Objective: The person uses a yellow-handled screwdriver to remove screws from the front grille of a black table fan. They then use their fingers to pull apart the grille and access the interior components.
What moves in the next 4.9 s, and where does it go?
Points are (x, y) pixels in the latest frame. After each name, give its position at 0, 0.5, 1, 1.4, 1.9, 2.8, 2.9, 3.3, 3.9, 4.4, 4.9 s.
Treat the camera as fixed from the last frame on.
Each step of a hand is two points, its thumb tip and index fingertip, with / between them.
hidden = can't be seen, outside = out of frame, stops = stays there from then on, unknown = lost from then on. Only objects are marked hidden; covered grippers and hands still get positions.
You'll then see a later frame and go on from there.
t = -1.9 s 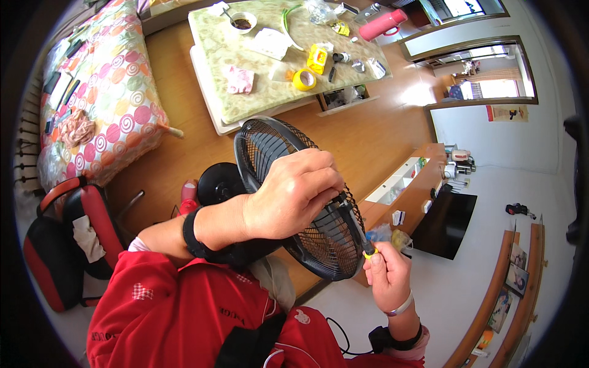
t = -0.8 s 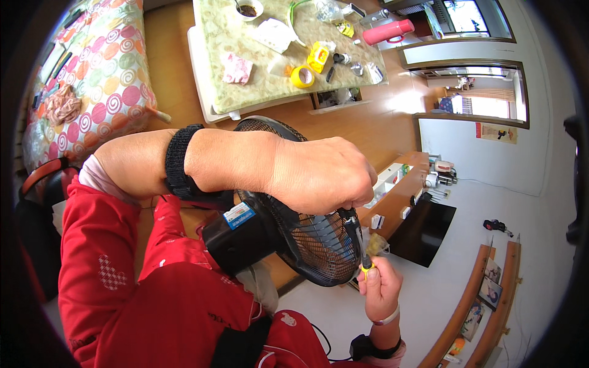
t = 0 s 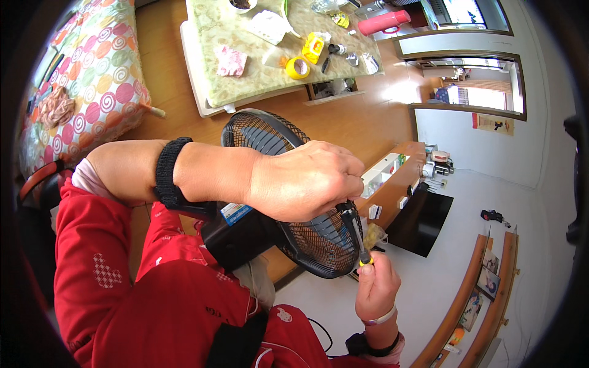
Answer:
left hand: (338, 202)/(345, 196) (342, 199)/(340, 195) (337, 195)/(335, 193) (333, 198)/(341, 193) (335, 198)/(336, 193) (331, 197)/(335, 192) (333, 199)/(336, 193) (330, 195)/(332, 189) (331, 196)/(336, 189) (326, 194)/(332, 190) (332, 194)/(334, 191)
right hand: (365, 266)/(365, 258) (363, 264)/(363, 257) (363, 260)/(370, 246) (363, 257)/(368, 245) (359, 258)/(365, 246) (358, 258)/(363, 245) stops

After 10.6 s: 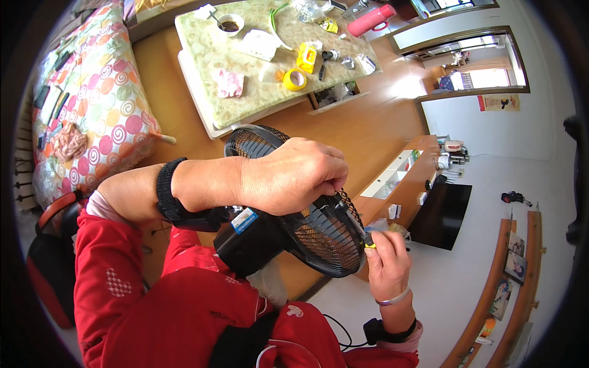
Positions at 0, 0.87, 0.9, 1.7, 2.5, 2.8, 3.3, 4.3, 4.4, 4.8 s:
left hand: (326, 192)/(328, 185) (330, 195)/(330, 187) (329, 195)/(330, 187) (327, 195)/(329, 188) (328, 192)/(332, 184) (331, 194)/(331, 188) (327, 199)/(335, 191) (320, 198)/(336, 188) (320, 198)/(336, 188) (322, 206)/(338, 196)
right hand: (365, 249)/(373, 233) (369, 247)/(364, 245) (368, 247)/(364, 244) (363, 257)/(370, 238) (367, 254)/(367, 246) (363, 258)/(366, 245) (357, 258)/(370, 240) (361, 251)/(369, 236) (359, 251)/(366, 232) (358, 246)/(354, 212)

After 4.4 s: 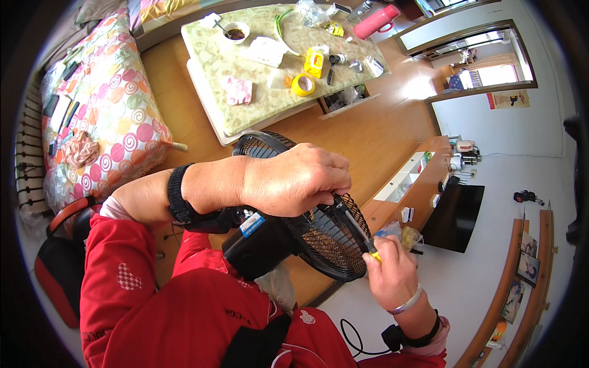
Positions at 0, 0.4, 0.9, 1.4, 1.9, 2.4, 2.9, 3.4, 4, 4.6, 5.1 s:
yellow-handled screwdriver: (374, 252) (367, 248) (379, 255) (391, 263) (404, 271) (403, 272) (403, 270) (403, 271) (400, 274) (398, 267) (400, 266)
black electric fan: (296, 213) (296, 215) (296, 213) (290, 212) (289, 212) (289, 211) (288, 210) (287, 213) (282, 215) stops
left hand: (326, 203)/(340, 193) (327, 210)/(343, 201) (329, 207)/(344, 196) (324, 206)/(339, 194) (327, 204)/(334, 195) (321, 200)/(337, 186) (310, 200)/(330, 185) (315, 203)/(326, 192) unknown
right hand: (366, 256)/(372, 236) (365, 251)/(360, 217) (362, 236)/(360, 213) (342, 223)/(348, 200) (339, 214)/(346, 204) (342, 215)/(349, 206) (341, 214)/(348, 206) (335, 215)/(341, 195) (334, 217)/(342, 201) stops

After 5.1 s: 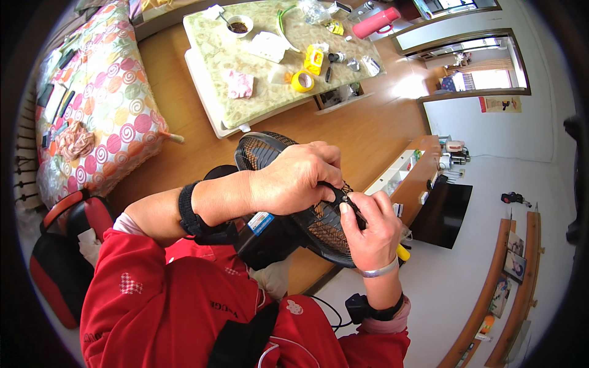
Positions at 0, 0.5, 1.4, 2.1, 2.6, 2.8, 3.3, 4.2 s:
left hand: (326, 199)/(338, 187) (327, 200)/(343, 187) (333, 200)/(347, 190) (333, 203)/(346, 190) (333, 190)/(343, 183) (336, 184)/(344, 177) (337, 195)/(345, 188) (338, 201)/(341, 189)
right hand: (343, 206)/(350, 196) (342, 206)/(350, 200) (341, 203)/(350, 199) (345, 198)/(353, 196) (346, 197)/(354, 196) (345, 196)/(352, 195) (343, 198)/(352, 196) (355, 190)/(360, 190)

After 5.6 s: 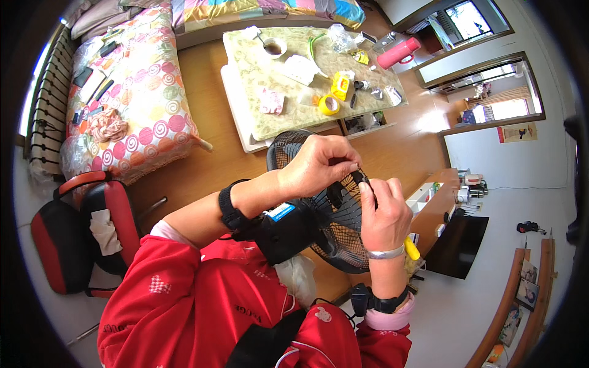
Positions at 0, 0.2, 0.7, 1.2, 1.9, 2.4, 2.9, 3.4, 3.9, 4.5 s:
left hand: (354, 167)/(356, 164) (352, 176)/(356, 171) (350, 176)/(355, 173) (350, 182)/(358, 178) (351, 185)/(357, 180) (349, 184)/(359, 180) (352, 183)/(358, 178) stops

